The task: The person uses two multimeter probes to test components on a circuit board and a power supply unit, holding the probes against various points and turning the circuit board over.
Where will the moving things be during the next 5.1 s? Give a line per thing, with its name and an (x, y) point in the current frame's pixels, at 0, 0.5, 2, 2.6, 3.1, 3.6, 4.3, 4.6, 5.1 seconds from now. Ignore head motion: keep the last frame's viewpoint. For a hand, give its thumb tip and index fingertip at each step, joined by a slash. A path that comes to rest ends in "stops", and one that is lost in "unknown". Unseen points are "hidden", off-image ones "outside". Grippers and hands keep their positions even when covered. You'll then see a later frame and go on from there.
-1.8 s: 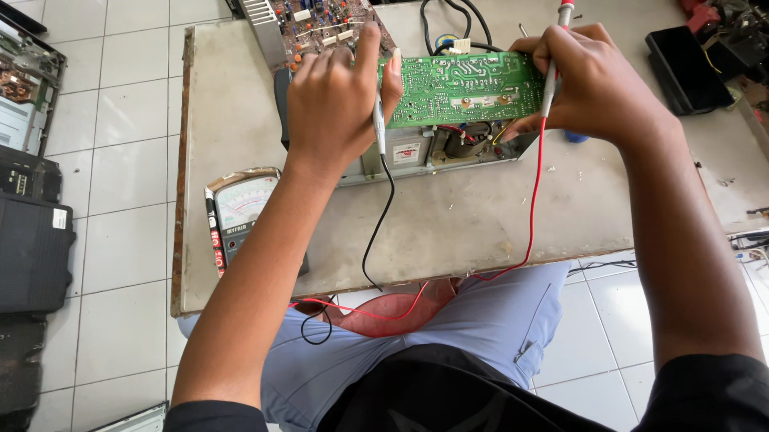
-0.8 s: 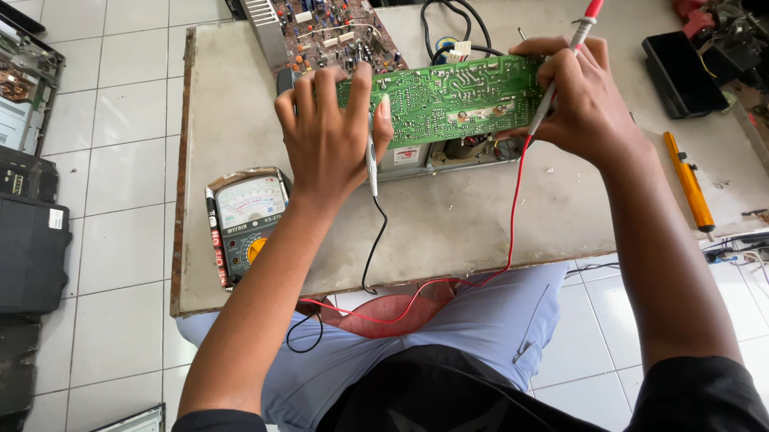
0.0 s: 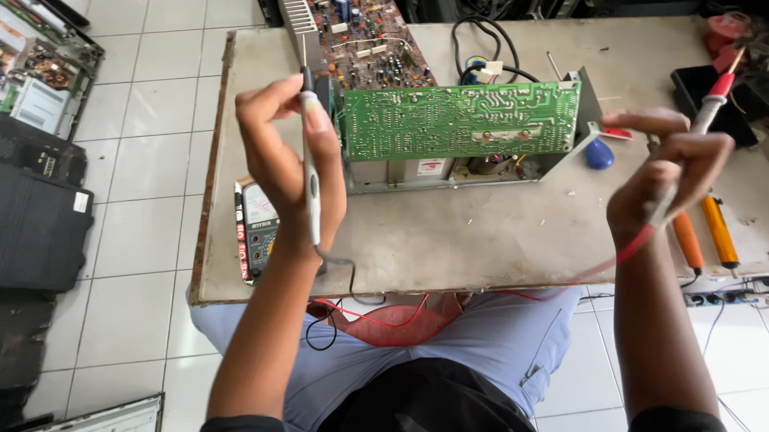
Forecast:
red-tipped multimeter probe: (688, 142) (490, 159) (413, 170) (430, 178) (406, 167) (402, 170) (400, 169) (400, 171) (409, 168)
black-tipped multimeter probe: (310, 162) (318, 184) (353, 185) stops
left hand: (336, 119)/(318, 86) (336, 152)/(323, 134) (351, 150)/(343, 135) (349, 152)/(338, 134) (356, 147)/(341, 126) (360, 146)/(344, 125) stops
right hand: (638, 170)/(653, 160) (483, 162)/(502, 131) (395, 155)/(389, 142) (396, 167)/(398, 148) (380, 157)/(383, 138) (376, 160)/(377, 140) (374, 162)/(377, 140) (374, 162)/(377, 141) (382, 160)/(384, 138)

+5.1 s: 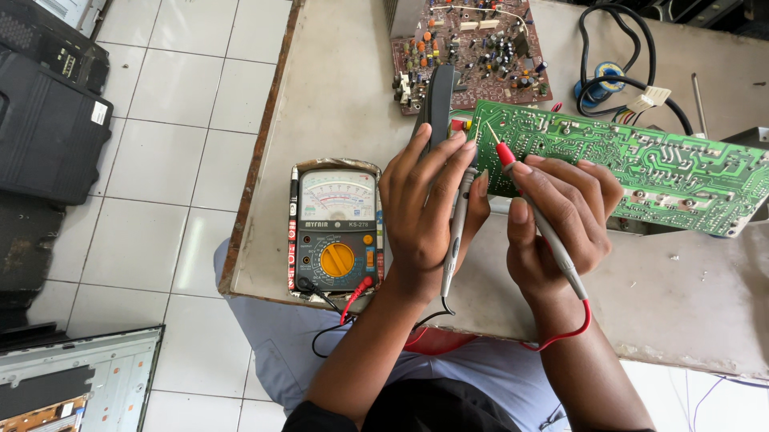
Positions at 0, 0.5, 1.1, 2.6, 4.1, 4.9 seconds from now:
red-tipped multimeter probe: (543, 222) (547, 219) (558, 209) (536, 220) (535, 207) (559, 191)
left hand: (484, 177)/(473, 145) (483, 175)/(472, 145) (481, 173)/(472, 147) (474, 188)/(464, 161) stops
right hand: (511, 203)/(513, 168) (515, 201)/(515, 167) (530, 183)/(518, 166) (520, 202)/(516, 188) (511, 205)/(505, 176) (535, 189)/(521, 155)

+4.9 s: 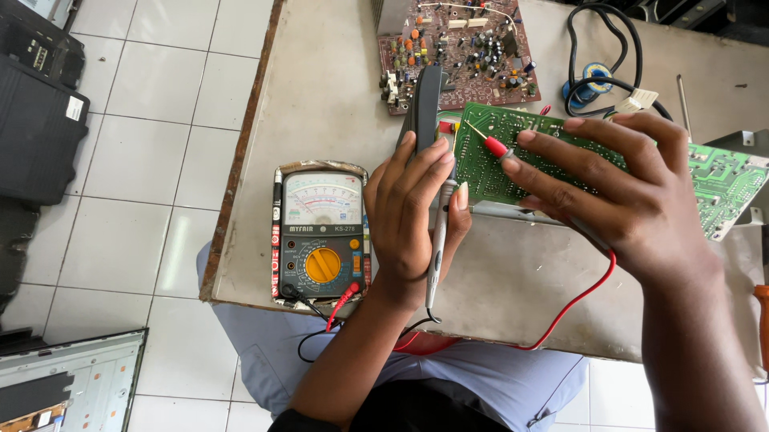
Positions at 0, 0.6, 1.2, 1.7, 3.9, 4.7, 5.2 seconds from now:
red-tipped multimeter probe: (549, 196) (602, 192) (525, 225) (519, 221) hidden (571, 135) (576, 130)
left hand: (459, 189)/(448, 163) (466, 188)/(453, 162) (468, 185)/(455, 155) (468, 184)/(455, 155) (475, 176)/(459, 159) (474, 170)/(456, 159) (475, 169)/(456, 158)
right hand: (525, 193)/(512, 158) (579, 199)/(587, 149) (498, 190)/(509, 187) (495, 189)/(502, 186) unknown

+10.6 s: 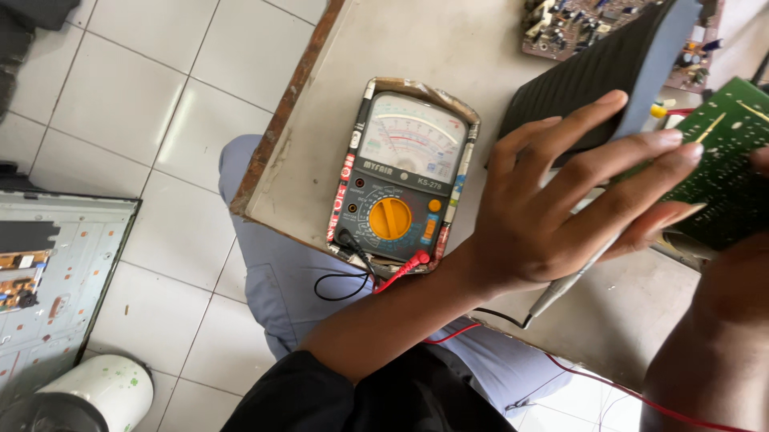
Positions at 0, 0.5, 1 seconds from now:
red-tipped multimeter probe: hidden outside (614, 344)
black-tipped multimeter probe: (600, 246) (595, 310) (528, 339)
left hand: (689, 193)/(686, 154) (622, 296)/(639, 265) (569, 314)/(598, 300)

